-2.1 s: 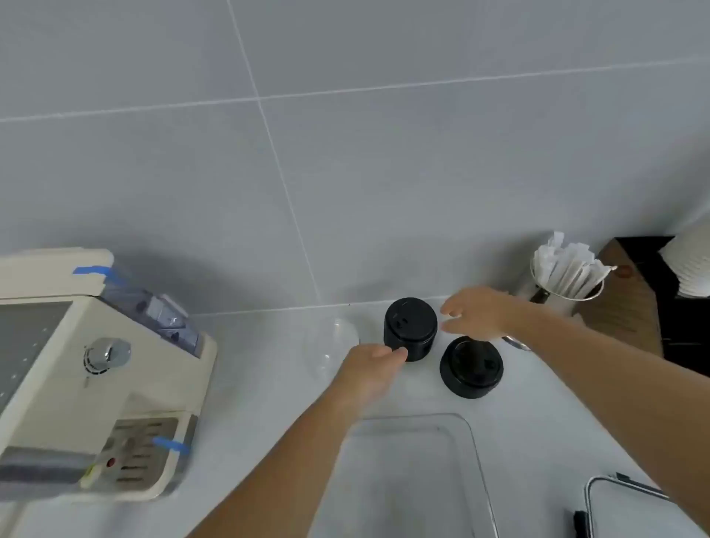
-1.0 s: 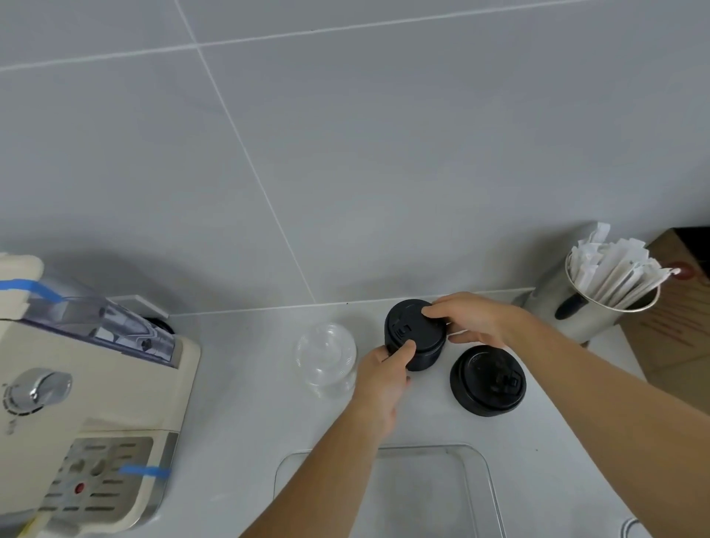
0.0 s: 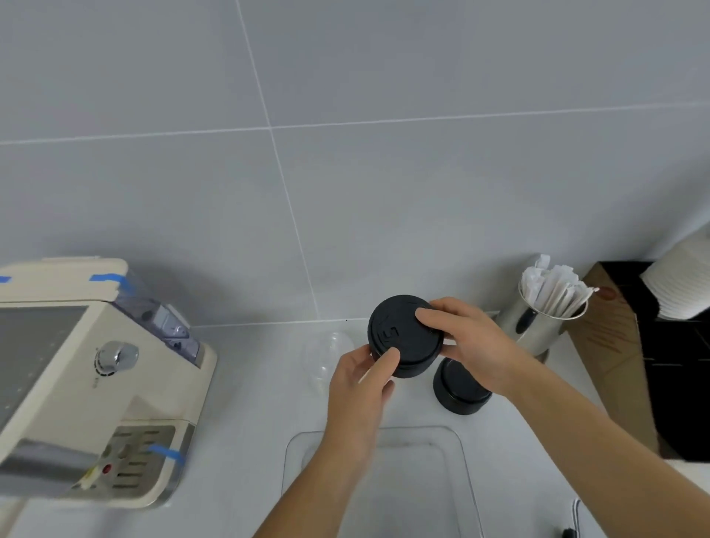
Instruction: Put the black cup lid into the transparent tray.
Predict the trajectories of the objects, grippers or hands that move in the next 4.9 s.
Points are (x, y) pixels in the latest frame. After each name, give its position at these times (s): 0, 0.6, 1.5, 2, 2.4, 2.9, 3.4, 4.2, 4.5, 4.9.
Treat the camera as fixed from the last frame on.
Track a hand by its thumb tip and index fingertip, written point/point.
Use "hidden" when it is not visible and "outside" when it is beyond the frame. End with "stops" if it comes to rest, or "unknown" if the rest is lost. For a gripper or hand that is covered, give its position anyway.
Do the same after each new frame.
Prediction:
stack of black cup lids: (405, 335) (400, 431) outside (377, 515) (377, 518) (384, 503) (413, 479) (427, 477) stops
left hand: (400, 354)/(387, 348) (402, 498)/(358, 423) outside/(348, 472) outside/(364, 507) (350, 526)/(365, 508) (366, 516)/(389, 506) (398, 494)/(415, 477) (414, 488)/(422, 474) (415, 488)/(419, 470) (412, 487)/(420, 476)
right hand: (415, 315)/(411, 316) (432, 409)/(423, 403) (405, 534)/(384, 490) (419, 509)/(411, 484) outside/(405, 490) (419, 516)/(403, 510) (423, 505)/(421, 483) (480, 526)/(464, 510) (479, 522)/(468, 502) (478, 520)/(468, 488)

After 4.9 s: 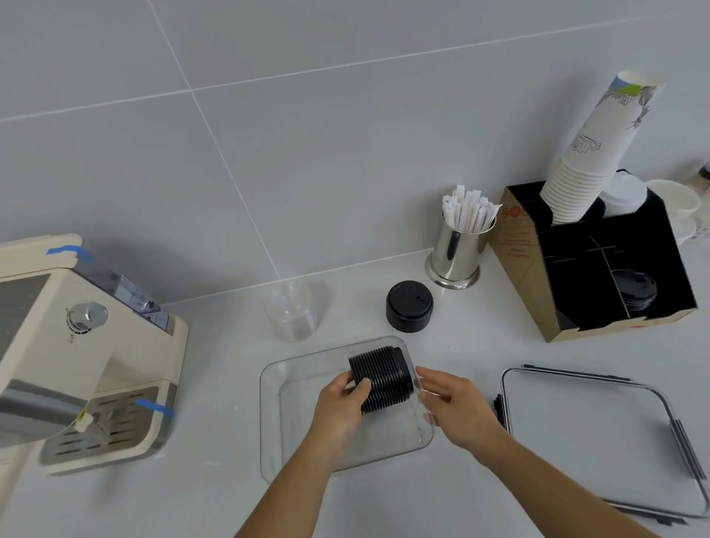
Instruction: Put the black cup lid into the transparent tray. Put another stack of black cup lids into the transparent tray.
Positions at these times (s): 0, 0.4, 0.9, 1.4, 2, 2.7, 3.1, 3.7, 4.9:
stack of black cup lids: (409, 305) (409, 305) (409, 305) (409, 305) (410, 304) (415, 296) (408, 296) (384, 329) (388, 420)
left hand: (367, 381)/(373, 372) (369, 384)/(375, 378) (347, 376)/(354, 371) (370, 298)/(374, 301) (400, 300)/(397, 307) (405, 291)/(399, 288) (401, 296)/(383, 278) (370, 347)/(361, 291) (360, 425)/(369, 407)
right hand: (420, 394)/(408, 369) (422, 393)/(408, 369) (439, 362)/(430, 351) (451, 306)/(446, 307) (429, 297)/(427, 299) (433, 291)/(430, 300) (428, 292)/(425, 294) (406, 339)/(401, 282) (407, 429)/(389, 369)

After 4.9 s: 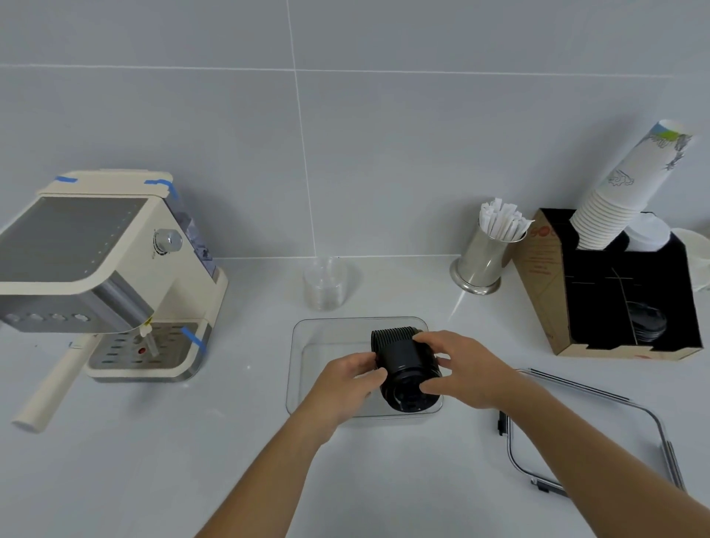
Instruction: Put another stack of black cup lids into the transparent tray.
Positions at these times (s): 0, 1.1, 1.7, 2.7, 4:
left hand: (385, 375)/(395, 361) (396, 379)/(401, 367) (402, 381)/(399, 379) (404, 378)/(399, 377) (337, 349)/(341, 349)
right hand: (424, 388)/(414, 338) (411, 400)/(404, 352) (437, 398)/(437, 366) (439, 389)/(431, 365) (444, 327)/(435, 319)

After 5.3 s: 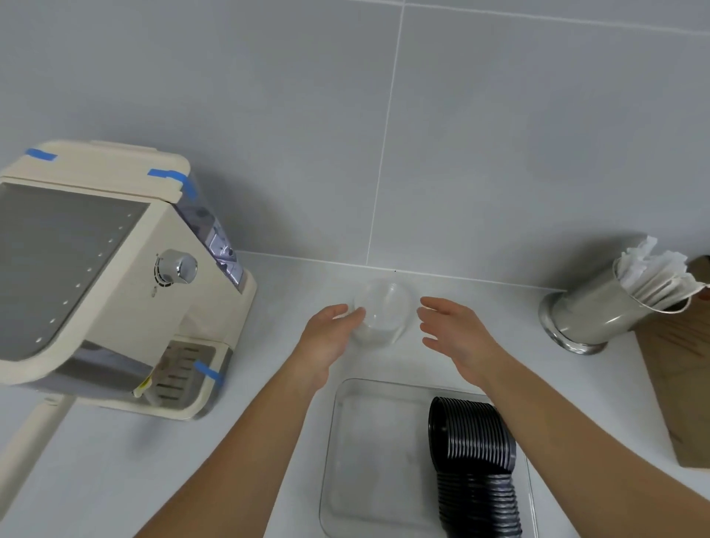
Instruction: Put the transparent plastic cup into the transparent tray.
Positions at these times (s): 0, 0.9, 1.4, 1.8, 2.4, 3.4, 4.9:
transparent plastic cup: (382, 311) (382, 312) (377, 311) (381, 332) (390, 432) (373, 441) (373, 451)
left hand: (365, 309)/(351, 307) (367, 316)/(367, 316) (359, 320)/(353, 318) (360, 351)/(348, 336) (383, 467)/(352, 426) (357, 447)/(352, 439) (328, 481)/(337, 496)
right hand: (417, 313)/(418, 302) (396, 314)/(392, 311) (396, 310)/(392, 303) (405, 330)/(396, 317) (412, 425)/(394, 407) (387, 417)/(376, 414) (394, 465)/(393, 429)

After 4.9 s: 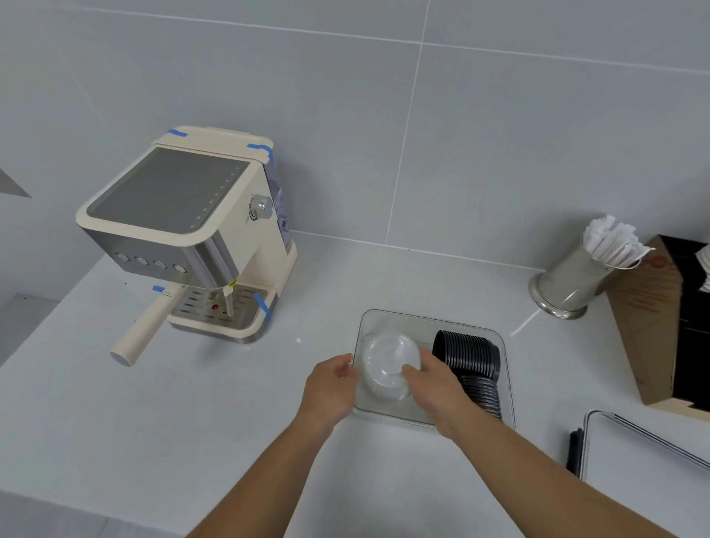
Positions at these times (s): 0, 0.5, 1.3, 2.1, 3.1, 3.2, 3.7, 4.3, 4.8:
transparent plastic cup: (389, 363) (385, 359) (385, 349) stops
left hand: (356, 370)/(364, 374) (361, 366)/(370, 356) (355, 371)/(366, 353) (355, 370)/(362, 353) (358, 367)/(370, 356) (359, 366)/(371, 358) (387, 385)/(388, 370) (419, 417)/(425, 416) (420, 417)/(425, 416)
right hand: (405, 369)/(405, 352) (400, 365)/(394, 350) (398, 352)/(389, 344) (397, 348)/(394, 344) (394, 350)/(395, 347) (392, 350)/(394, 348) (454, 376)/(452, 346) (468, 412)/(461, 378) (485, 416)/(477, 383)

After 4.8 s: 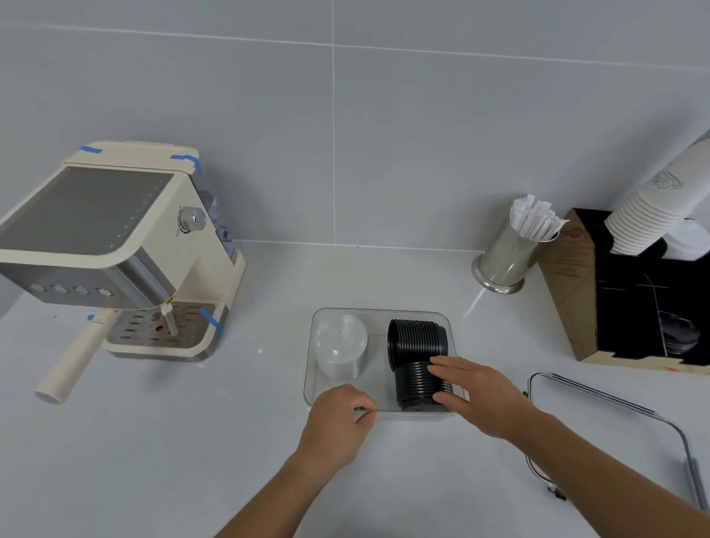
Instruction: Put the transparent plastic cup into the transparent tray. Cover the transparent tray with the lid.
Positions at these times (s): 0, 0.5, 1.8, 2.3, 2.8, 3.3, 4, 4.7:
left hand: (375, 405)/(381, 404) (386, 396)/(384, 384) (408, 355)/(410, 361) (396, 357)/(403, 356) (308, 361)/(302, 353) (324, 361)/(323, 350) (507, 406)/(512, 405) (551, 417)/(570, 428)
right hand: (436, 394)/(428, 365) (440, 394)/(432, 363) (438, 359)/(429, 345) (450, 352)/(441, 334) (461, 382)/(457, 364) (468, 384)/(465, 368) (673, 447)/(667, 433) outside/(701, 474)

